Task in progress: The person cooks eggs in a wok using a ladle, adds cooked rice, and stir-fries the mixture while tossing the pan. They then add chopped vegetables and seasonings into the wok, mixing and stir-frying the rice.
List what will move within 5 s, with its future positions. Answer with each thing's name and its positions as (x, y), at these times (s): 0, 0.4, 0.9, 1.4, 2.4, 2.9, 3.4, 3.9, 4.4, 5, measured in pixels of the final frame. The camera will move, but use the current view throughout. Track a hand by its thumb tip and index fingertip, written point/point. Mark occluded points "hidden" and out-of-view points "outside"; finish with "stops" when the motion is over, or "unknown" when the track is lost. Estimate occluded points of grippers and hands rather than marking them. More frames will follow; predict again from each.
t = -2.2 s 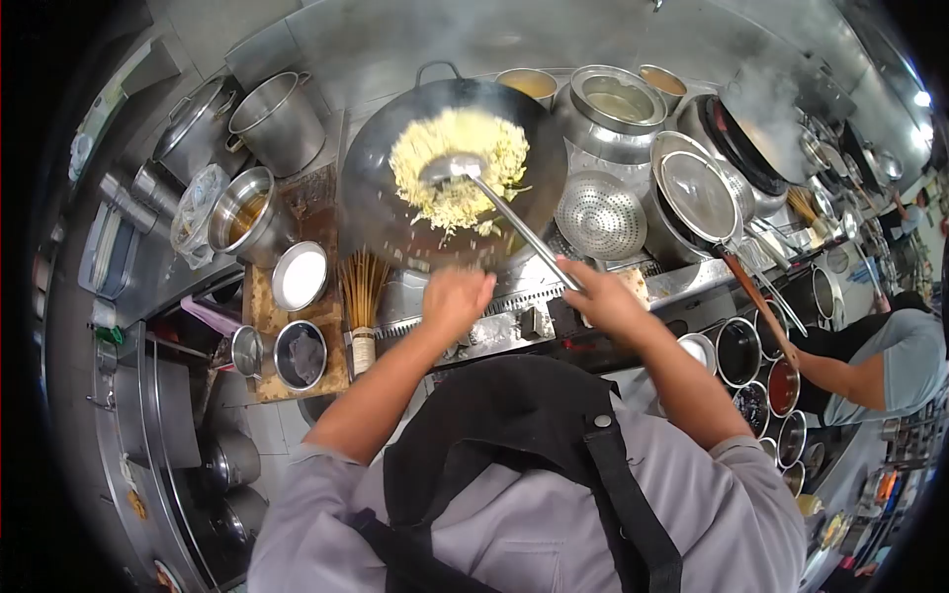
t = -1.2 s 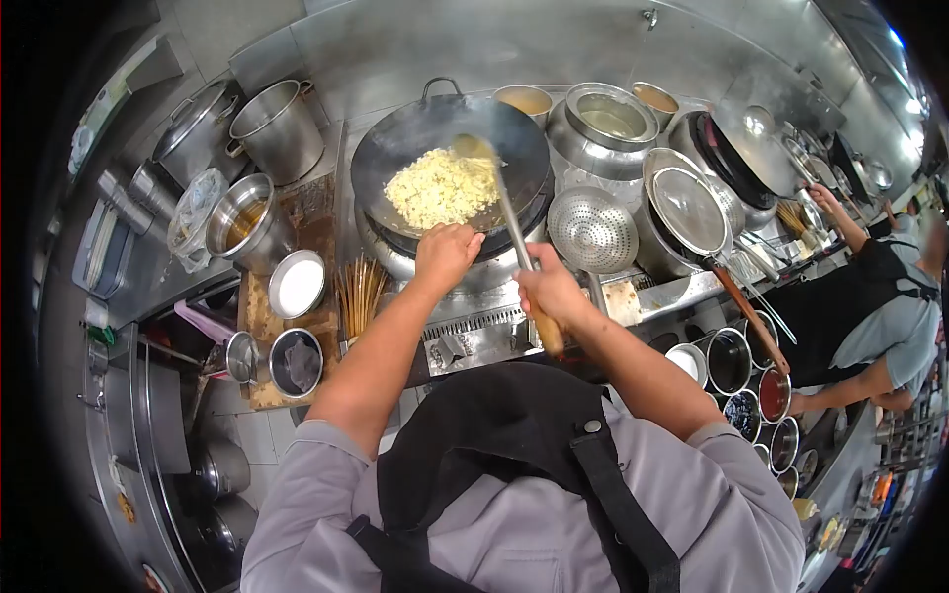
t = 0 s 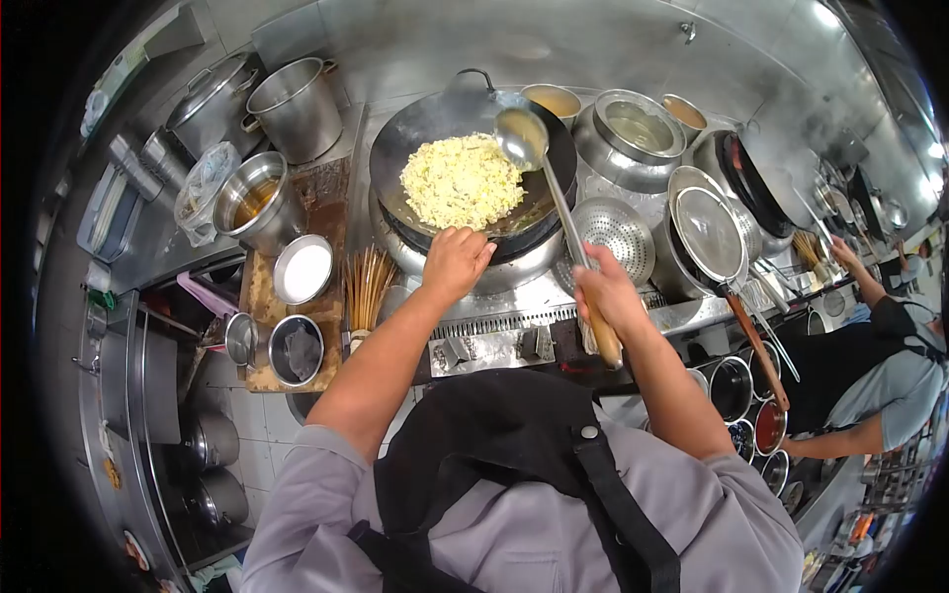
black wok: (473, 163) (474, 161) (473, 160) (469, 160) (473, 183) (470, 196) (472, 214) (469, 219) (469, 206) (457, 172)
long steel ladle with wooden handle: (565, 218) (560, 220) (510, 204) (540, 182) (536, 251) (537, 247) (549, 240) (538, 254) (584, 240) (554, 215)
left hand: (495, 244)/(480, 246) (493, 243)/(480, 246) (494, 244)/(479, 247) (491, 240)/(477, 247) (507, 286)/(485, 295) (502, 314)/(480, 321) (496, 325)/(471, 332) (495, 335)/(467, 339) (489, 323)/(464, 326) (488, 243)/(471, 247)
right hand: (577, 265)/(577, 245) (575, 259)/(574, 239) (521, 239)/(522, 222) (535, 218)/(540, 196) (589, 333)/(584, 292) (591, 333)/(587, 291) (597, 329)/(591, 290) (592, 347)/(588, 305) (604, 351)/(610, 312) (549, 265)/(560, 239)

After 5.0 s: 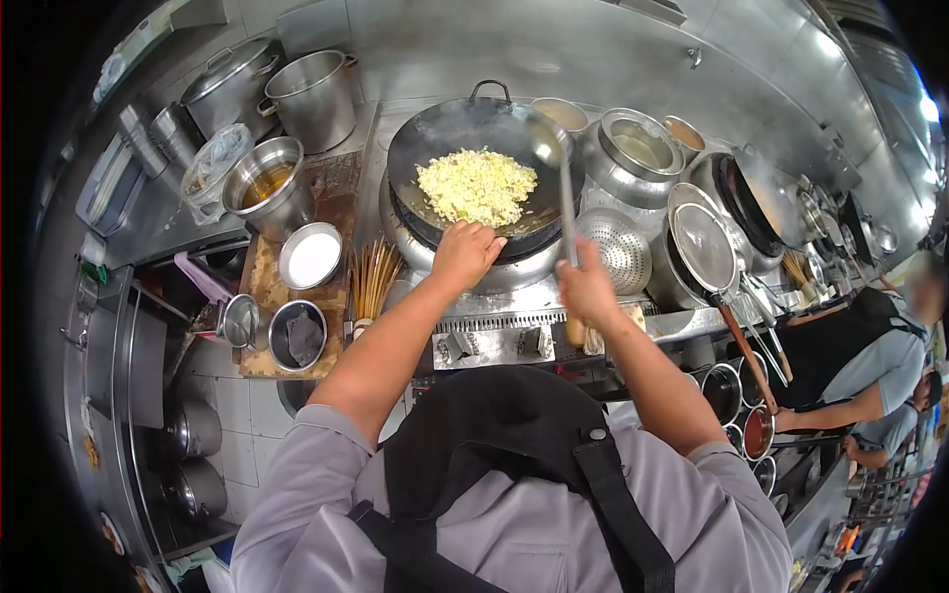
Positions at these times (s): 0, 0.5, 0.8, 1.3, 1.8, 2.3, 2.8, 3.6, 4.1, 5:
black wok: (480, 169) (486, 169) (486, 168) (488, 168) (486, 177) (479, 214) (482, 206) (488, 172) stops
long steel ladle with wooden handle: (568, 215) (539, 227) (546, 222) (521, 208) (530, 247) (572, 264) (582, 283) (547, 233) (571, 260) (578, 261)
dark gray cloth: (301, 337) (301, 337) (301, 337) (301, 337) (301, 337) (301, 337) (301, 337) (301, 337) (304, 320) (499, 324)
left hand: (504, 237)/(487, 241) (503, 237)/(486, 242) (500, 236)/(484, 241) (500, 235)/(485, 241) (507, 239)/(492, 249) (515, 317)/(490, 324) (514, 303)/(487, 309) (460, 258)/(450, 233) (318, 327)/(290, 304) (482, 306)/(502, 283)
right hand: (561, 260)/(572, 238) (559, 262)/(555, 242) (571, 273)/(562, 253) (534, 238)/(532, 226) (567, 294)/(559, 260) (616, 335)/(609, 291) (634, 358)/(627, 317) (559, 285)/(564, 259) (584, 323)/(588, 298) (580, 334)/(590, 289)

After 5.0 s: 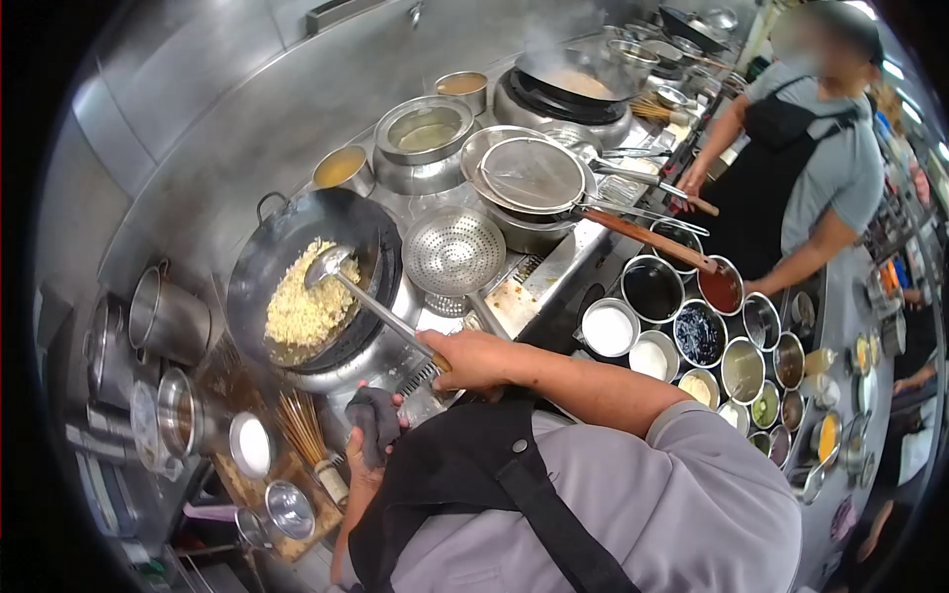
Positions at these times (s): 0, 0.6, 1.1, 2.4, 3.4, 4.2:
long steel ladle with wooden handle: (390, 319) (351, 277) (389, 340) (405, 330) (358, 301) (338, 323)
dark gray cloth: (374, 420) (308, 364) (323, 362) (312, 382) (309, 364) (313, 359)
left hand: (346, 420)/(357, 380) (284, 354)/(296, 347) (318, 344)/(323, 343) (310, 357)/(316, 355) (290, 354)/(301, 346) (310, 341)/(311, 340)
right hand: (440, 378)/(424, 328) (380, 308)/(376, 285) (486, 368)/(452, 337) (480, 390)/(470, 359) (388, 331)/(388, 304) (379, 329)/(371, 318)

